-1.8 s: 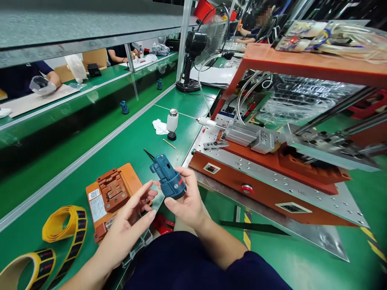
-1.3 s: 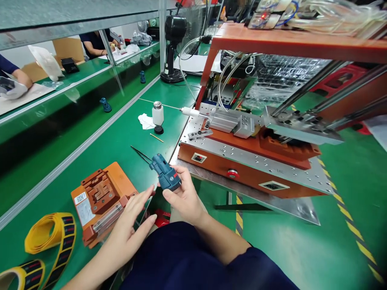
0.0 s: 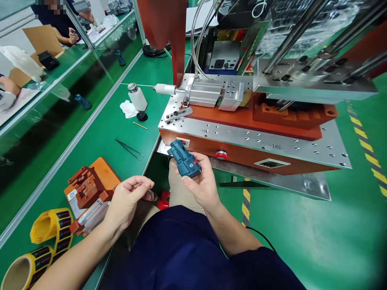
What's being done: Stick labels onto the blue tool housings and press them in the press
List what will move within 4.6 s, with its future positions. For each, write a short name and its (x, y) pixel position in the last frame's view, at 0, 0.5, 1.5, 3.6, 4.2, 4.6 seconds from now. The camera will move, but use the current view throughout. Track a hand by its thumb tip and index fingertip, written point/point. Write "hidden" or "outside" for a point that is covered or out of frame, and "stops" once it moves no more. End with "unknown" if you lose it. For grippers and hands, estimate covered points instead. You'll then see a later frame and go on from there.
blue tool housing: (184, 159) (166, 163) (246, 129) hidden hidden hidden
blue tool housing: hidden hidden (285, 96) outside outside outside
left hand: (152, 181)/(150, 183) (146, 179)/(146, 178) (259, 140)/(252, 121) (28, 200)/(15, 197) outside outside
right hand: (181, 177)/(188, 157) (162, 180)/(171, 158) (302, 105)/(302, 87) (130, 156)/(134, 143) unknown

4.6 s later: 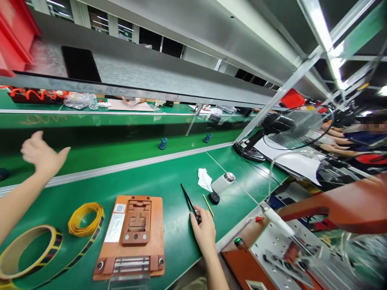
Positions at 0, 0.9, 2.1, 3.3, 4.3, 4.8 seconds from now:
blue tool housing: (163, 143) (167, 149) (138, 214) stops
black tweezers: (190, 203) (190, 203) (190, 203) (187, 204) (187, 201) (196, 191)
yellow label strip roll: (86, 226) (86, 226) (86, 226) (86, 226) (92, 213) (75, 237)
clear hinged jig cover: (129, 282) hidden outside (136, 237) stops
left hand: (70, 147)/(45, 139) (172, 148)/(166, 144) outside (4, 288)/(25, 260) (113, 192)/(111, 189) (93, 204)/(88, 201)
right hand: (192, 213)/(193, 208) (194, 214)/(193, 210) (130, 241)/(133, 199) (188, 214)/(190, 207) (191, 212)/(191, 208) (192, 204)/(190, 200)

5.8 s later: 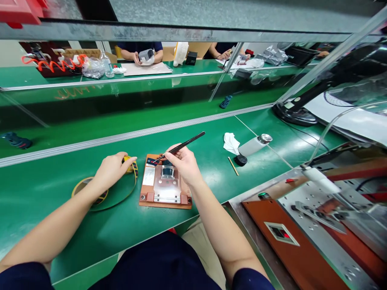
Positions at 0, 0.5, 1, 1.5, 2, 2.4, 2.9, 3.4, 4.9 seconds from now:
black tweezers: (181, 146) (193, 146) (186, 146) (184, 146) (190, 145) (193, 146) (218, 156) (209, 169) (226, 188)
clear hinged jig cover: (167, 184) (167, 184) (167, 184) (167, 184) (167, 184) (167, 184) (168, 183) (166, 222) (164, 224)
left hand: (135, 158)/(129, 158) (140, 163)/(136, 153) (165, 205)/(170, 192) (164, 204)/(171, 192) (164, 203)/(172, 192) (171, 202)/(175, 177) (171, 190)/(168, 163) (158, 241)/(170, 241) (159, 217)/(172, 212)
right hand: (165, 153)/(168, 152) (176, 157)/(179, 157) (175, 158)/(178, 158) (175, 158)/(178, 158) (175, 158)/(178, 158) (175, 159)/(178, 159) (203, 157)/(205, 156) (209, 176)/(211, 170) (162, 176)/(172, 168)

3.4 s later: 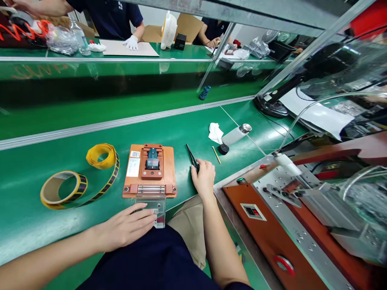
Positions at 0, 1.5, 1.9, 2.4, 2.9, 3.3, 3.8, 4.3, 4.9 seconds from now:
blue tool housing: (152, 159) (152, 157) (163, 161) (185, 164) (176, 166) (165, 172) (163, 170) (164, 165) (169, 165)
left hand: (142, 230)/(155, 229) (144, 208)/(156, 202) (162, 149)/(162, 141) (183, 157)/(182, 145) (177, 153)/(176, 146) (171, 151)/(169, 159) (172, 150)/(168, 160) (171, 146)/(169, 155) (175, 148)/(176, 151)
right hand: (193, 165)/(196, 159) (147, 167)/(157, 158) (162, 179)/(171, 156) (187, 172)/(191, 172) (185, 161)/(173, 168) (177, 166)/(162, 176) (159, 178)/(161, 176) (162, 181)/(163, 168) (165, 180)/(173, 160)

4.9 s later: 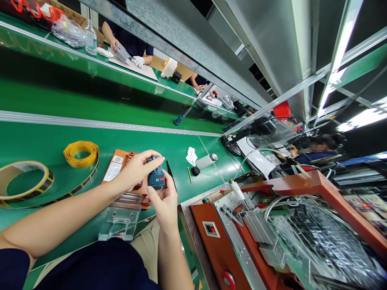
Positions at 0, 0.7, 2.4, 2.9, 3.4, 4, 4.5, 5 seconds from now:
blue tool housing: (155, 173) (153, 175) (183, 195) (185, 219) (186, 239) (188, 247) (192, 244) (192, 230)
right hand: (149, 186)/(158, 169) (149, 188)/(152, 175) (167, 207)/(186, 187) outside outside outside outside outside

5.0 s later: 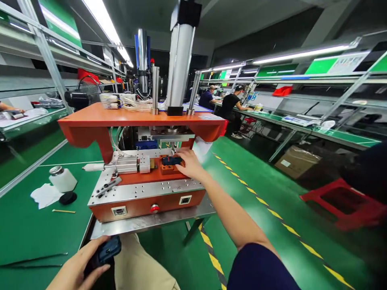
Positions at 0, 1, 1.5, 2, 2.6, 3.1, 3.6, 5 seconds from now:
blue tool housing: (172, 160) (219, 171) (216, 181) (98, 259) hidden hidden hidden hidden
blue tool housing: (104, 253) (176, 160) (176, 162) (176, 162) hidden hidden hidden hidden
left hand: (102, 262)/(109, 239) (179, 171)/(174, 156) unknown
right hand: (177, 165)/(175, 158) (217, 179)/(214, 175) (213, 186)/(209, 189) (133, 239)/(118, 235) (35, 268)/(45, 254) (29, 269)/(34, 260) (35, 258)/(34, 252) outside

